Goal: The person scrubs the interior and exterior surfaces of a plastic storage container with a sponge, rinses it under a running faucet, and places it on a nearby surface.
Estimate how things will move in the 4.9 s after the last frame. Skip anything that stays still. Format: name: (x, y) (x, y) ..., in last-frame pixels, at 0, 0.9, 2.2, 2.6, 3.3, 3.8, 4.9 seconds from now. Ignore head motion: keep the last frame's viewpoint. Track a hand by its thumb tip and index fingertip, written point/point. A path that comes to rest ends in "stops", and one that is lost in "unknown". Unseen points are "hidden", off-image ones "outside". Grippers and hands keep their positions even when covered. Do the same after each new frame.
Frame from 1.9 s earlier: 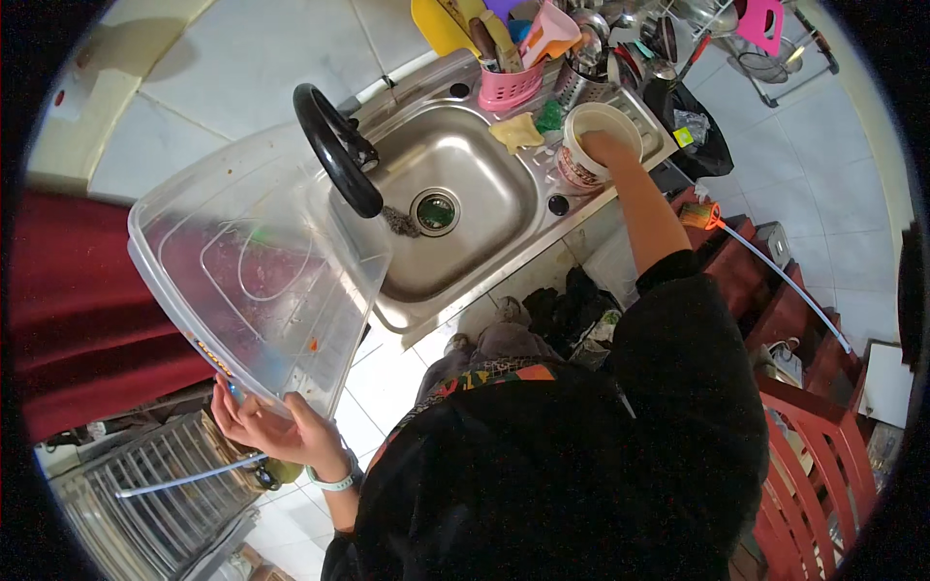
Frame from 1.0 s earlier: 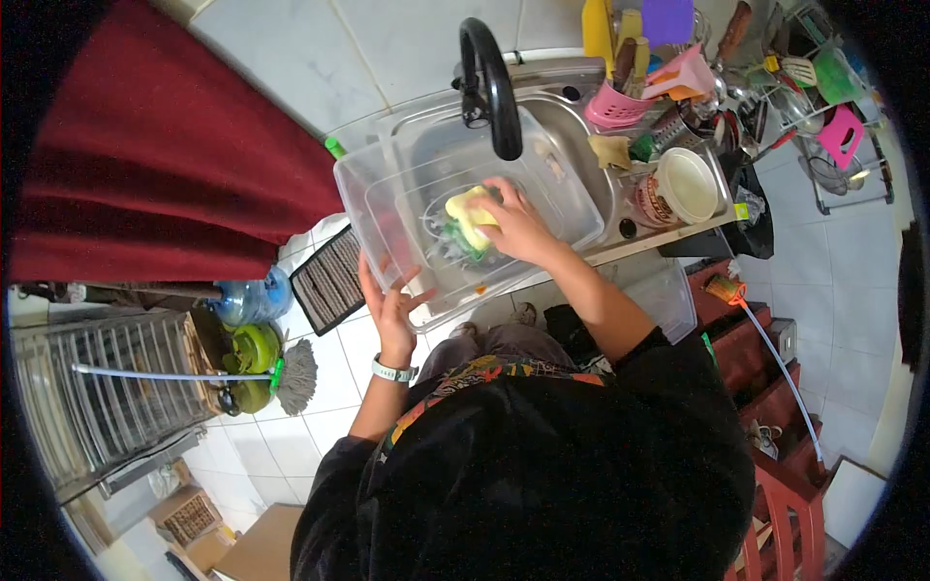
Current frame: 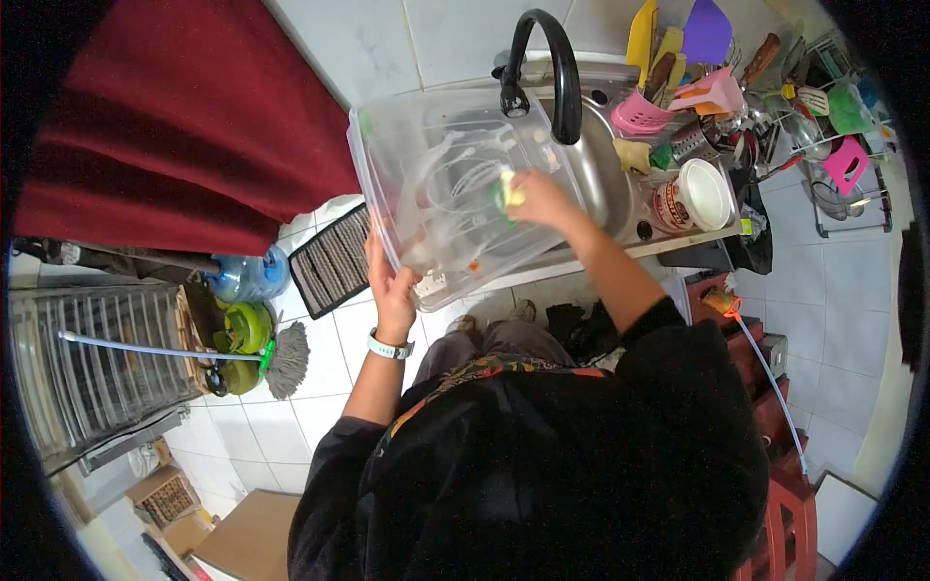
clear plastic storage container: (462, 192) (442, 185) (463, 197) (459, 193) (454, 202) (448, 196) (436, 188)
yellow and green sponge: (509, 192) (440, 247) (361, 155) (365, 151) (435, 138) (356, 195) (419, 286)
left hand: (409, 272)/(387, 218) (399, 268)/(363, 221) (403, 279)/(374, 226) (401, 287)/(375, 230) (397, 293)/(371, 236) (386, 284)/(357, 231) (383, 264)/(358, 218)
right hand: (499, 220)/(501, 196) (457, 257)/(455, 232) (372, 190)/(366, 163) (367, 184)/(369, 155) (439, 160)/(446, 138) (366, 226)/(353, 195) (450, 292)/(426, 281)

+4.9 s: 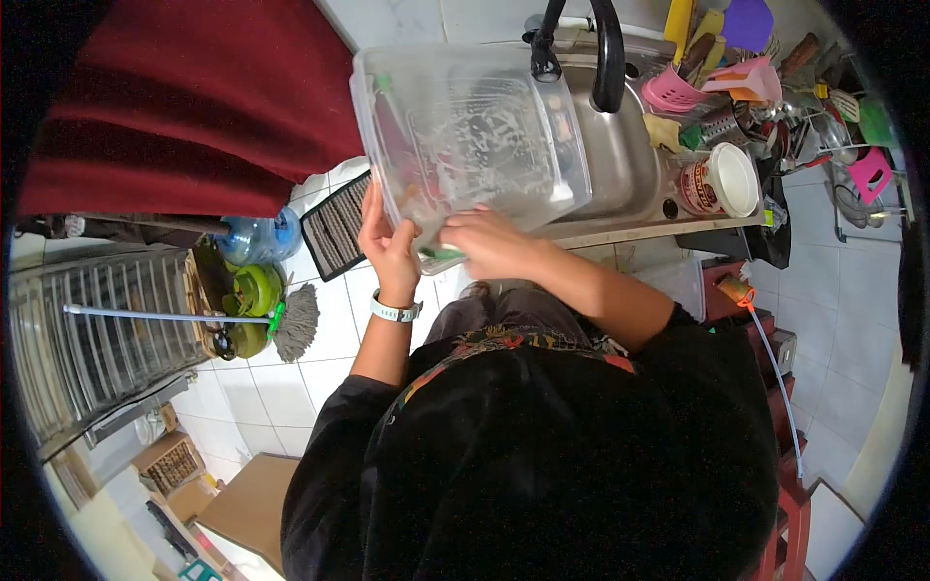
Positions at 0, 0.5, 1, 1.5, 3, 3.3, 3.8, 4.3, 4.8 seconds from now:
clear plastic storage container: (468, 148) (462, 153) (457, 152) (458, 148) (435, 147) (412, 103) (443, 102) (445, 105) (436, 102)
yellow and green sponge: (442, 248) (489, 241) (478, 229) (467, 247) (532, 214) (491, 226) (512, 202) (541, 178) (534, 186)
left hand: (407, 224)/(382, 174) (409, 232)/(382, 182) (404, 238)/(378, 183) (410, 239)/(381, 184) (327, 202)/(298, 153) (472, 220)/(395, 170) (413, 178)/(401, 149) (389, 169)/(388, 146) (359, 153)/(366, 127)
right hand: (474, 257)/(450, 244) (480, 257)/(474, 237) (503, 240)/(477, 230) (468, 263)/(460, 244) (536, 227)/(526, 213) (482, 243)/(479, 225) (532, 214)/(509, 199) (545, 190)/(524, 183) (551, 194)/(529, 186)

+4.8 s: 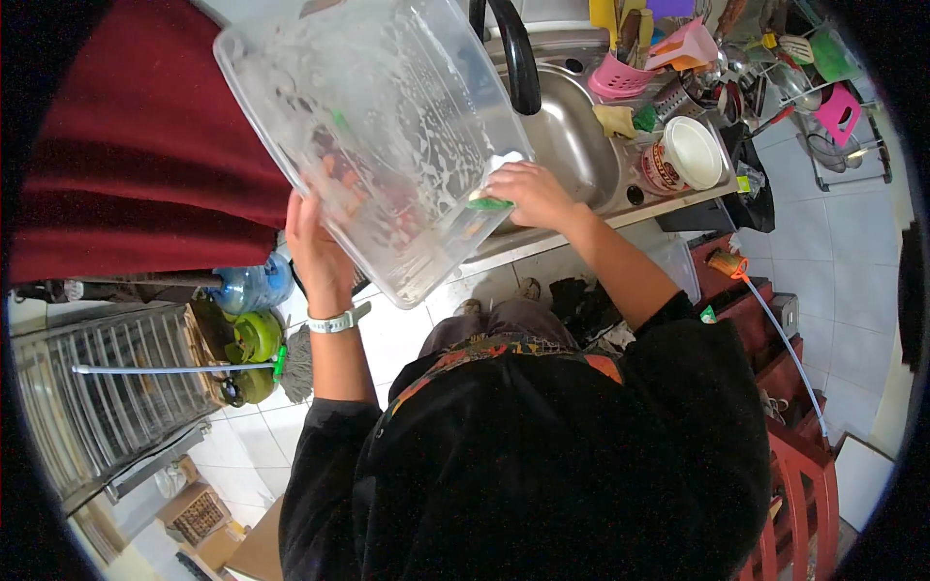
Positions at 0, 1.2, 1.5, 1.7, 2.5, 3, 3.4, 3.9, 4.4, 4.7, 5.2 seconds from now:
clear plastic storage container: (378, 138) (342, 177) (343, 183) (344, 183) (341, 181) (343, 187) (326, 144) (376, 140) (390, 141) stops
yellow and green sponge: (490, 199) (420, 278) (413, 269) (429, 222) (423, 233) (470, 207) (404, 235) (451, 247) (491, 219) (479, 251) (514, 187)
left hand: (310, 200)/(317, 173) (320, 269)/(320, 238) (315, 268)/(314, 240) (316, 272)/(316, 242) (299, 269)/(305, 238) (247, 253)/(272, 220) (411, 242)/(355, 203) (367, 224)/(368, 208) (359, 223)/(364, 201) (361, 220)/(361, 200) (358, 223)/(357, 200)
right hand: (508, 204)/(485, 201) (433, 249)/(420, 251) (440, 255)/(417, 253) (452, 233)/(429, 231) (443, 242)/(420, 237) (492, 213)/(470, 203) (430, 254)/(422, 236) (480, 256)/(470, 244) (507, 219)/(492, 210) (499, 232)/(485, 226) (526, 201)/(514, 191)

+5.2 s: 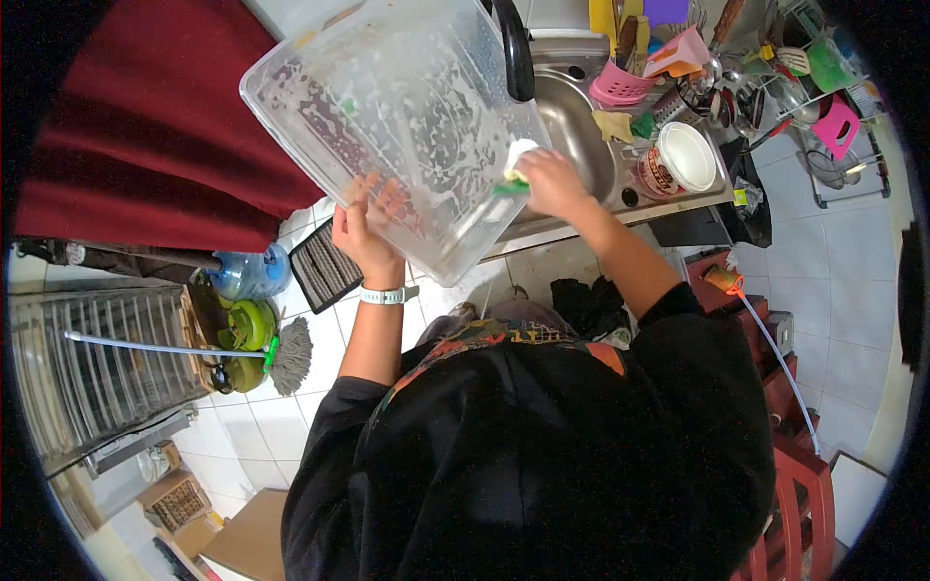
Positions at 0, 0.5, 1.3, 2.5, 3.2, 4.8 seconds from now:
clear plastic storage container: (401, 128) (404, 132) (402, 125) (407, 160) (421, 144) (418, 156)
yellow and green sponge: (513, 182) (495, 199) (498, 189) (475, 225) (476, 104) (376, 134)
left hand: (360, 198)/(361, 178) (355, 201)/(357, 182) (356, 197)/(350, 180) (369, 224)/(362, 197) (421, 244)/(388, 183) (395, 252)/(368, 202)
right hand: (524, 195)/(512, 185) (521, 201)/(511, 193) (493, 202)/(501, 189) (492, 249)/(475, 210) (448, 145)/(456, 99) (380, 184)/(372, 144)

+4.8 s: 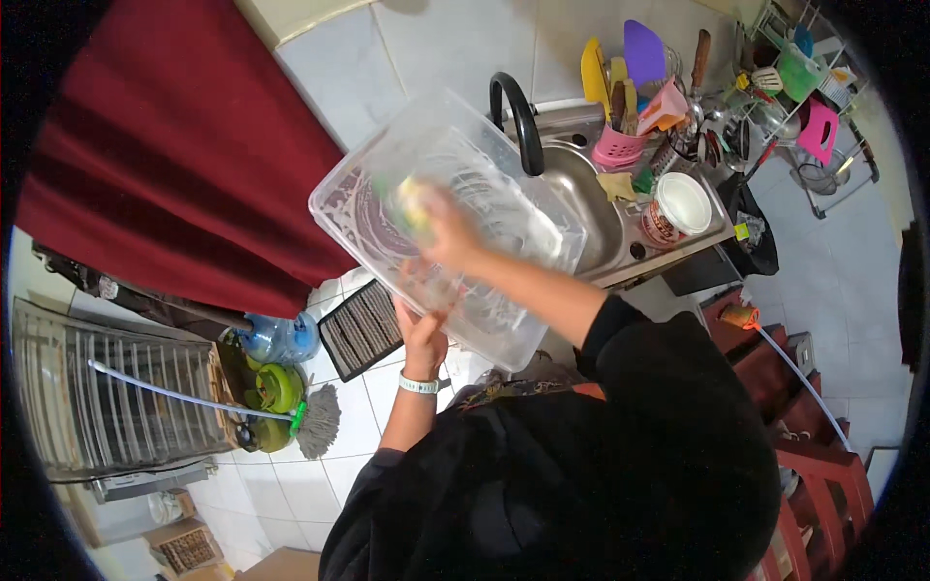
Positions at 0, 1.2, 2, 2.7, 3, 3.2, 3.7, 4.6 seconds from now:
clear plastic storage container: (450, 227) (466, 195) (466, 246) (404, 240) (428, 252) (444, 256) (490, 240) (493, 250)
yellow and green sponge: (413, 206) (582, 210) (656, 180) (541, 217) (559, 231) (575, 237) (610, 222) (498, 241)
left hand: (433, 312)/(406, 267) (366, 205)/(355, 199) (319, 252)/(346, 244) (308, 294)/(325, 285) (320, 275)/(349, 268) (364, 271)/(370, 267) (420, 242)/(413, 238) (445, 261)/(438, 260)
right hand: (416, 251)/(409, 215) (538, 261)/(542, 208) (637, 175)/(630, 158) (532, 212)/(525, 212) (547, 220)/(544, 227) (564, 222)/(562, 229) (591, 225)/(596, 221) (501, 254)/(496, 227)

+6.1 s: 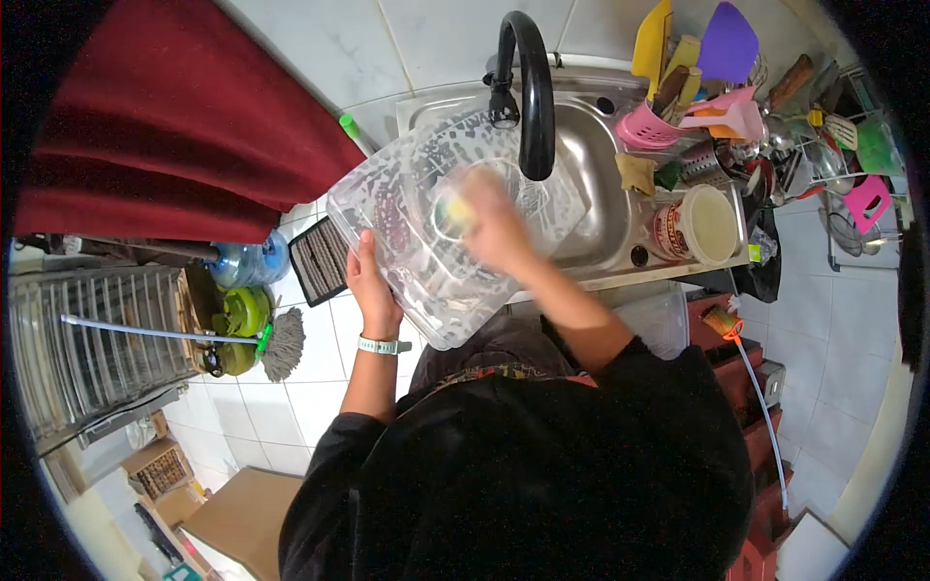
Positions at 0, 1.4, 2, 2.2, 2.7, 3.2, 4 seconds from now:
clear plastic storage container: (453, 221) (420, 202) (413, 218) (425, 224) (496, 209) (499, 201) (505, 194)
yellow and green sponge: (456, 211) (465, 223) (456, 218) (621, 193) (704, 222) stops
left hand: (366, 234)/(374, 225) (334, 234)/(348, 224) (315, 233)/(338, 222) (305, 225)/(336, 216) (391, 173)/(421, 178) (420, 184)/(409, 175) (489, 167)/(512, 171)
right hand: (472, 210)/(470, 173) (471, 228)/(476, 193) (477, 225)/(463, 194) (614, 208)/(629, 178) (602, 179)/(612, 155) (490, 98)/(489, 104) (489, 164)/(483, 169)

